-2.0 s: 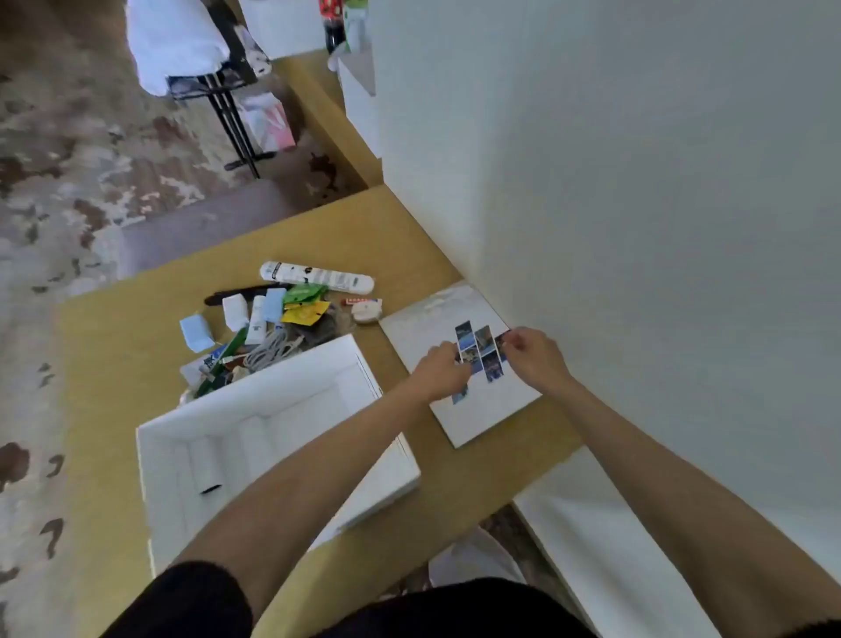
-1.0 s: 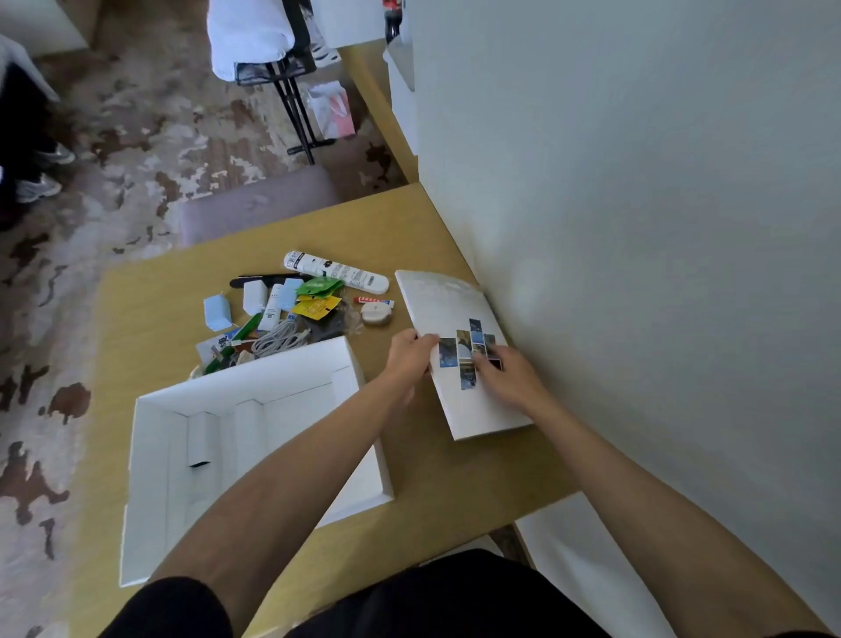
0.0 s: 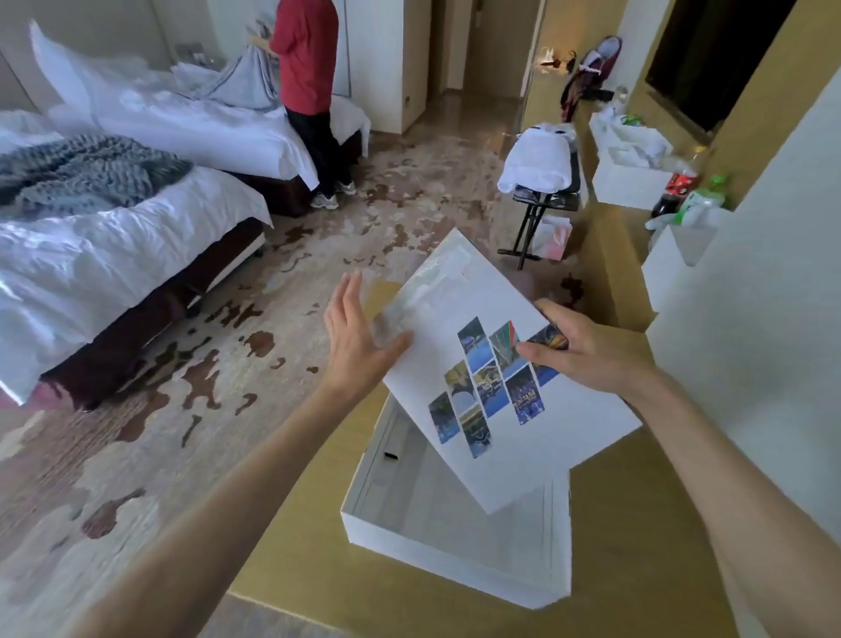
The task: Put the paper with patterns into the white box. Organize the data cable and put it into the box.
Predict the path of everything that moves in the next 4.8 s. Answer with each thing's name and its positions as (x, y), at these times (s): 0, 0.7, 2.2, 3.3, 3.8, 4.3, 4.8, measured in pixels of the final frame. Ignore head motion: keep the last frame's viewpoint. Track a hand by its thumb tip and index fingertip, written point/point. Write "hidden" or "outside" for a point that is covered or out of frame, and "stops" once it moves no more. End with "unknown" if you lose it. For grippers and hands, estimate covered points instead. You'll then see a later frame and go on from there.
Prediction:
white paper with photo pattern: (493, 371) (482, 454) (464, 494) (457, 497) stops
left hand: (412, 330)/(362, 274) (433, 375)/(440, 364) (422, 494)/(445, 439) (410, 352)/(419, 353) (450, 375)/(458, 376) (474, 378)/(475, 380) (477, 391)/(465, 393)
right hand: (514, 342)/(507, 320) (486, 412)/(472, 386) (485, 485)/(477, 448) (470, 370)/(469, 368) (492, 399)/(483, 382) (493, 403)/(486, 396) (491, 415)/(480, 405)

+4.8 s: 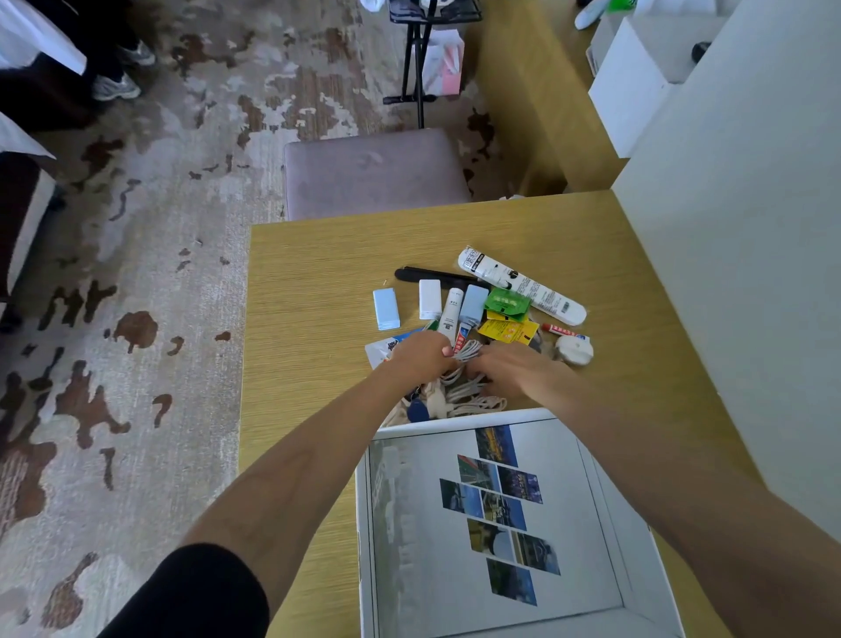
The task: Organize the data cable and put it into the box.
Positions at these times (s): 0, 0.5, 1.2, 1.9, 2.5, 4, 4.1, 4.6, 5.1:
coiled white data cable: (463, 358) (453, 335) (415, 347) (410, 465) (421, 471) (480, 487) (483, 485) (479, 484) (472, 481)
coiled white data cable: (469, 385) (497, 374) (510, 434) (455, 463) (460, 443) (525, 485) (530, 481) (510, 466) (495, 463)
left hand: (457, 360)/(442, 364) (447, 330)/(441, 334) (408, 357)/(419, 360) (451, 481)/(408, 447) (452, 478)/(447, 446) (507, 474)/(507, 476) (511, 471)/(510, 473) (494, 463)/(489, 468) (470, 473)/(468, 474)
right hand: (485, 385)/(465, 373) (502, 379)/(507, 370) (517, 452)/(535, 440) (471, 467)/(480, 451) (490, 461)/(497, 449) (506, 498)/(507, 495) (510, 494)/(512, 491) (495, 481)/(494, 479) (488, 489)/(488, 470)

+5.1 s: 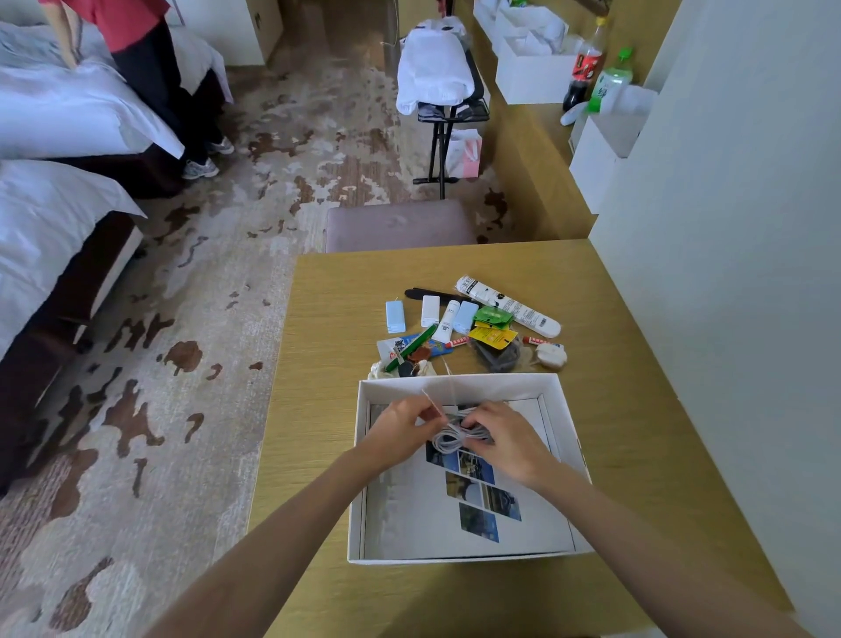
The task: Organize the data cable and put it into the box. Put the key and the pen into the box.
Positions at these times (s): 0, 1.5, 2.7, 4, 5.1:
coiled white data cable: hidden hidden (463, 393) (467, 432) (445, 451)
keys with blue fob: (407, 368) (407, 368) (412, 386) (403, 474) (422, 491)
left hand: (446, 420)/(445, 422) (429, 406)/(436, 393) (423, 374)/(409, 372) (412, 422)/(413, 434) (416, 474)/(411, 446)
right hand: (462, 439)/(463, 426) (489, 400)/(480, 389) (470, 390)/(459, 390) (489, 435)/(477, 428) (462, 450)/(454, 439)

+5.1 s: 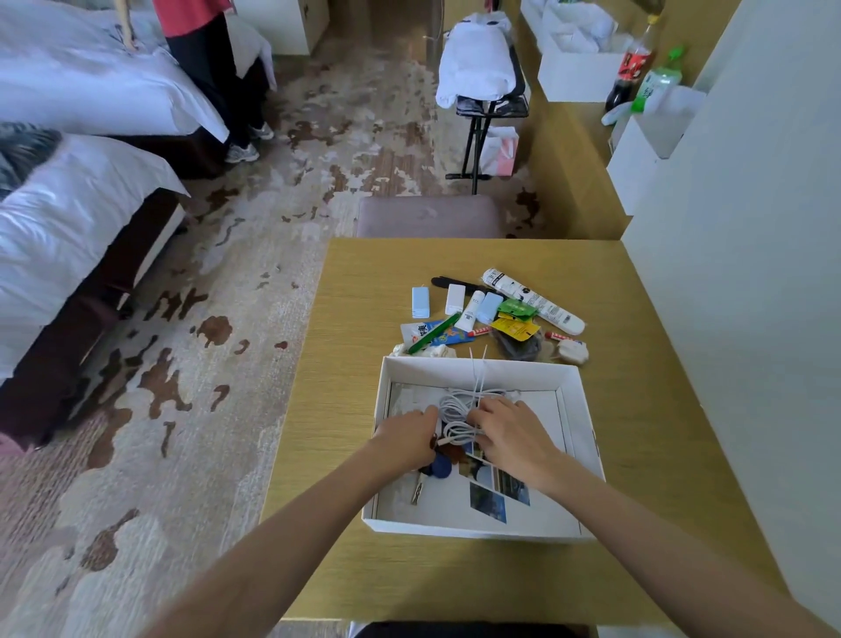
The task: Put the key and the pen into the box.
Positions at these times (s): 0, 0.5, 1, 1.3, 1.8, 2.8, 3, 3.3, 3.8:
green pen: (435, 333) (435, 333) (435, 333) (448, 321) (439, 319) (472, 314) (493, 368) (476, 447) (463, 457)
small red and white tube: (480, 332) (480, 332) (480, 332) (480, 332) (475, 332) (523, 309) (530, 345) (503, 396) (484, 447)
left hand: (431, 451)/(428, 424) (442, 353)/(449, 349) (431, 330)/(429, 321) (436, 336)/(434, 322) (429, 328)/(422, 324) (462, 328)/(458, 318) (478, 377)/(477, 362) (463, 446)/(461, 429) (443, 459)/(446, 440)
right hand: (477, 432)/(470, 421) (493, 359)/(493, 349) (491, 331)/(486, 329) (490, 340)/(485, 335) (481, 324)/(476, 324) (513, 290)/(506, 290) (517, 332)/(511, 341) (508, 402)/(500, 397) (493, 450)/(477, 439)

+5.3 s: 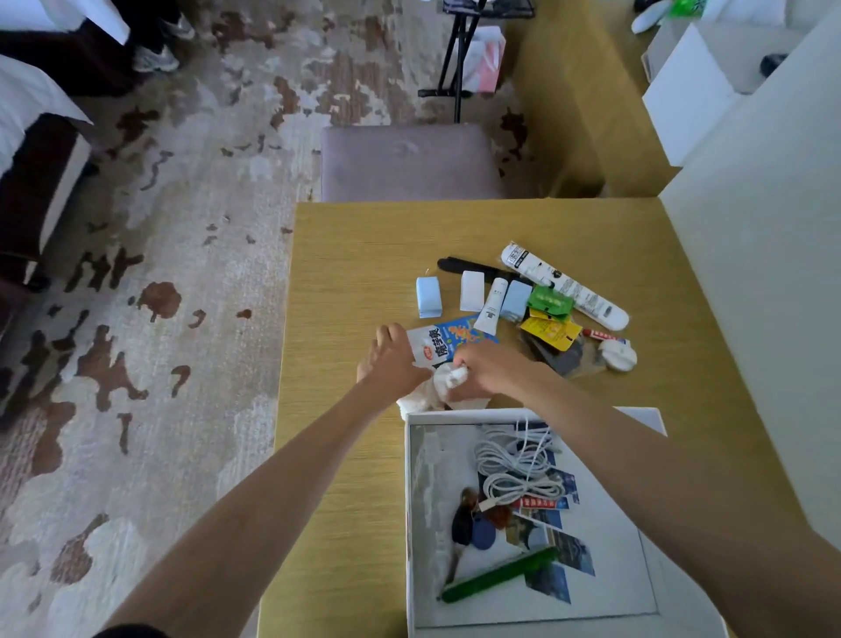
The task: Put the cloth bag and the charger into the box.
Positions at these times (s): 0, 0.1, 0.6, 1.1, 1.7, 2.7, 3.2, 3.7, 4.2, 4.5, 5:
small white cloth bag: (453, 383) (450, 388) (471, 358) (419, 362) (536, 399) (499, 473) (461, 479) (465, 463) (472, 483) (442, 468) (440, 479)
small cream cloth bag: (417, 400) (417, 400) (405, 396) (374, 404) (553, 500) (510, 606) hidden hidden hidden hidden hidden
left hand: (429, 371)/(399, 335) (425, 378)/(390, 341) (407, 402)/(394, 388) (404, 371)/(414, 366) (491, 411)/(517, 404) (468, 470)/(475, 461) (451, 478)/(459, 476) (437, 453)/(442, 456) (431, 504)/(458, 468) (387, 490)/(412, 461) (410, 467)/(425, 458)
right hand: (452, 395)/(471, 387) (463, 389)/(466, 389) (477, 338)/(464, 338) (424, 342)/(416, 324) (535, 406)/(543, 328) (500, 478)/(485, 441) (458, 456)/(454, 426) (491, 465)/(476, 471) (472, 461)/(472, 442) (442, 459)/(444, 430) (456, 466)/(441, 442)

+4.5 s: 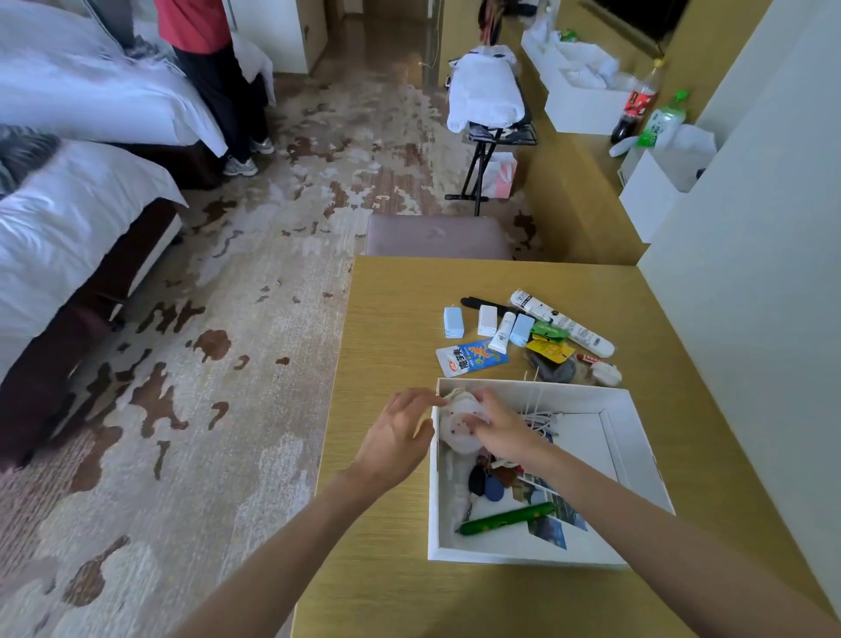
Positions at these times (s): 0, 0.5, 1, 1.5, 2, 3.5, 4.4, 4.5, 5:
light blue charger: (453, 322) (453, 322) (453, 322) (453, 322) (441, 335) (499, 420) (509, 462) (511, 476) (499, 520)
white charger: (488, 320) (488, 320) (488, 320) (488, 320) (484, 317) (552, 419) (558, 461) (558, 473) (533, 520)
left hand: (424, 419)/(442, 400) (440, 408)/(451, 406) (434, 352)/(448, 351) (459, 330)/(469, 308) (442, 346)/(448, 326) (514, 420)/(492, 402) (528, 446)/(505, 452) (535, 464)/(510, 470) (516, 539)/(495, 510)
right hand: (463, 412)/(465, 397) (473, 424)/(462, 409) (508, 358)/(497, 358) (512, 321)/(511, 310) (478, 316)/(493, 310) (534, 425)/(526, 410) (540, 484)/(529, 449) (541, 498)/(529, 464) (517, 553)/(513, 521)

